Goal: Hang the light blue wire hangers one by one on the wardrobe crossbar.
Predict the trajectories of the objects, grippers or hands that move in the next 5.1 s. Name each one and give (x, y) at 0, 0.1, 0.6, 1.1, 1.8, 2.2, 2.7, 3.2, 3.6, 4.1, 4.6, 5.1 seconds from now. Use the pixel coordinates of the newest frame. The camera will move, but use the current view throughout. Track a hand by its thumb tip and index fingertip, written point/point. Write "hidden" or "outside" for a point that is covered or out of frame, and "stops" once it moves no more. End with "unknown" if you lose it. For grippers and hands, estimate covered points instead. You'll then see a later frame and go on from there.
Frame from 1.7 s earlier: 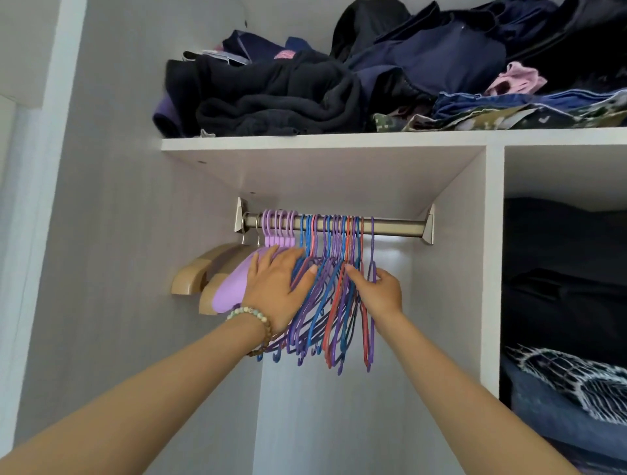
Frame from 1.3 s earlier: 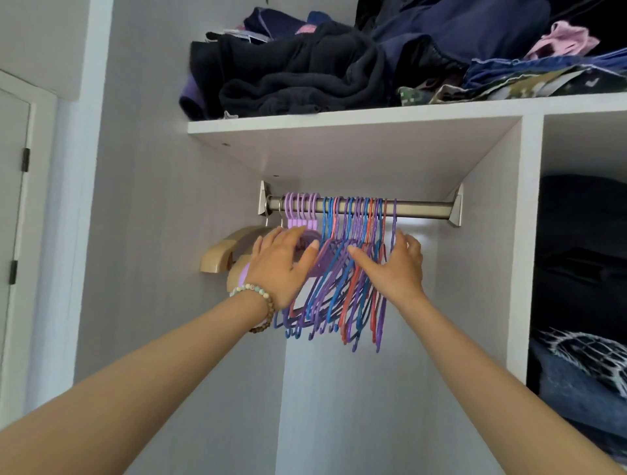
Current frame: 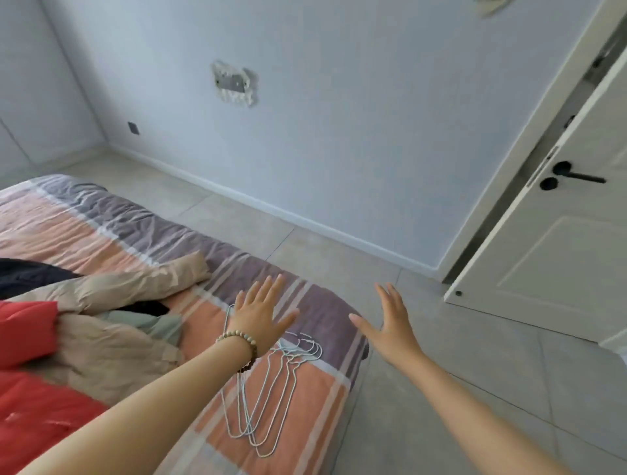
light blue wire hanger: hidden hidden (244, 365) (243, 353) (516, 129) hidden hidden hidden hidden hidden hidden hidden
left hand: (297, 306)/(280, 270) (275, 329)/(258, 300) (229, 397)/(211, 401) (225, 392)/(223, 391) (451, 197)/(456, 161) unknown
right hand: (350, 314)/(376, 280) (321, 337)/(341, 307) (269, 398)/(275, 388) (254, 387)/(251, 376) (545, 251)/(539, 212) unknown

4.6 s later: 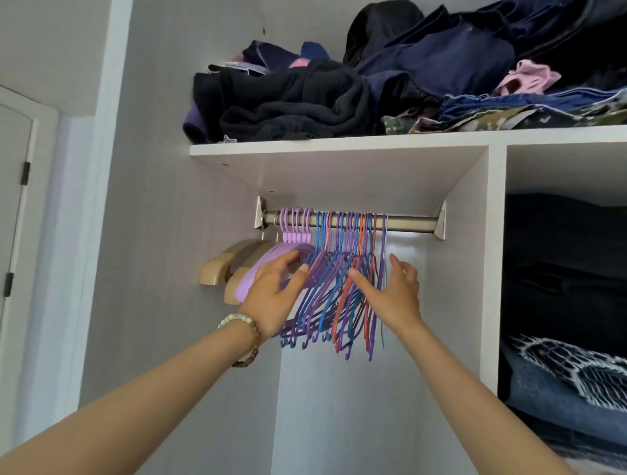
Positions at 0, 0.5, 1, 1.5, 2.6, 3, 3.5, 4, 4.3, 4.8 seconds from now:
light blue wire hanger: hidden hidden hidden hidden hidden hidden hidden (273, 360) (450, 358) (431, 309)
left hand: (306, 264)/(303, 251) outside unknown
right hand: (352, 268)/(388, 252) (25, 295)/(105, 230) unknown

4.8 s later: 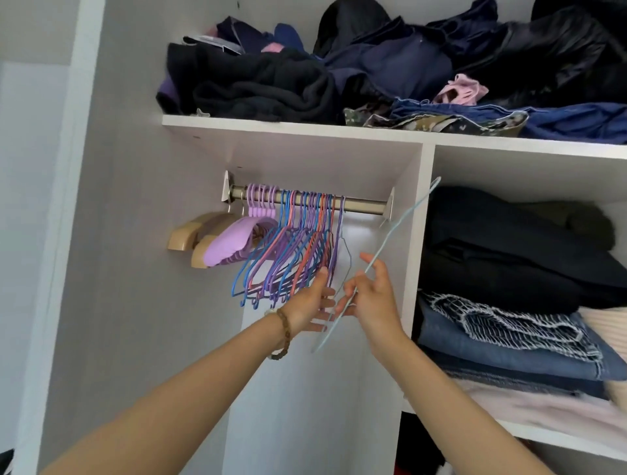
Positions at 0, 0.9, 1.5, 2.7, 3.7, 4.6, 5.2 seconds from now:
light blue wire hanger: (367, 269) (347, 317) (352, 263) (328, 261) stops
left hand: (323, 266)/(337, 293) (321, 244)/(330, 234) (323, 240)/(328, 231) (188, 287)/(196, 265) unknown
right hand: (358, 274)/(353, 254) (355, 329)/(353, 301) (346, 253)/(359, 247) (237, 276)/(252, 246) unknown

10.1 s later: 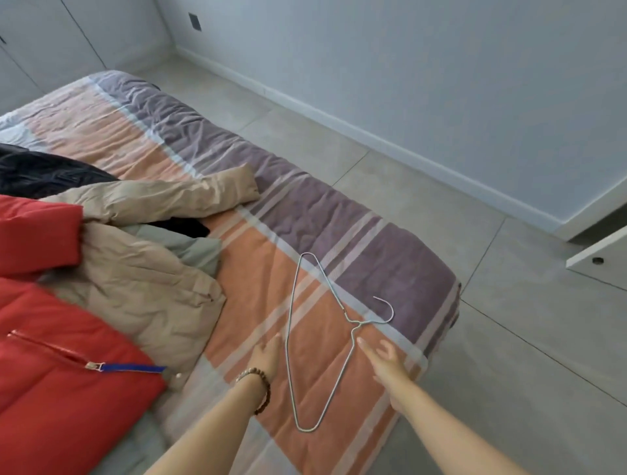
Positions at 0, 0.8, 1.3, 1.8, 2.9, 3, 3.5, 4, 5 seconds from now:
light blue wire hanger: (318, 338) (382, 250) hidden hidden hidden hidden hidden hidden hidden
left hand: (280, 332)/(266, 340) (349, 271)/(349, 263) unknown
right hand: (356, 339)/(377, 338) (401, 281)/(410, 266) unknown

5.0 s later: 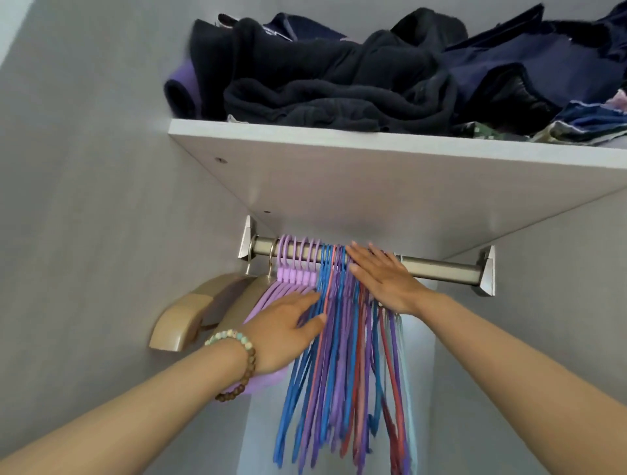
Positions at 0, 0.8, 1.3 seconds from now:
left hand: (327, 311)/(326, 284) (320, 296)/(320, 280) (323, 296)/(326, 284)

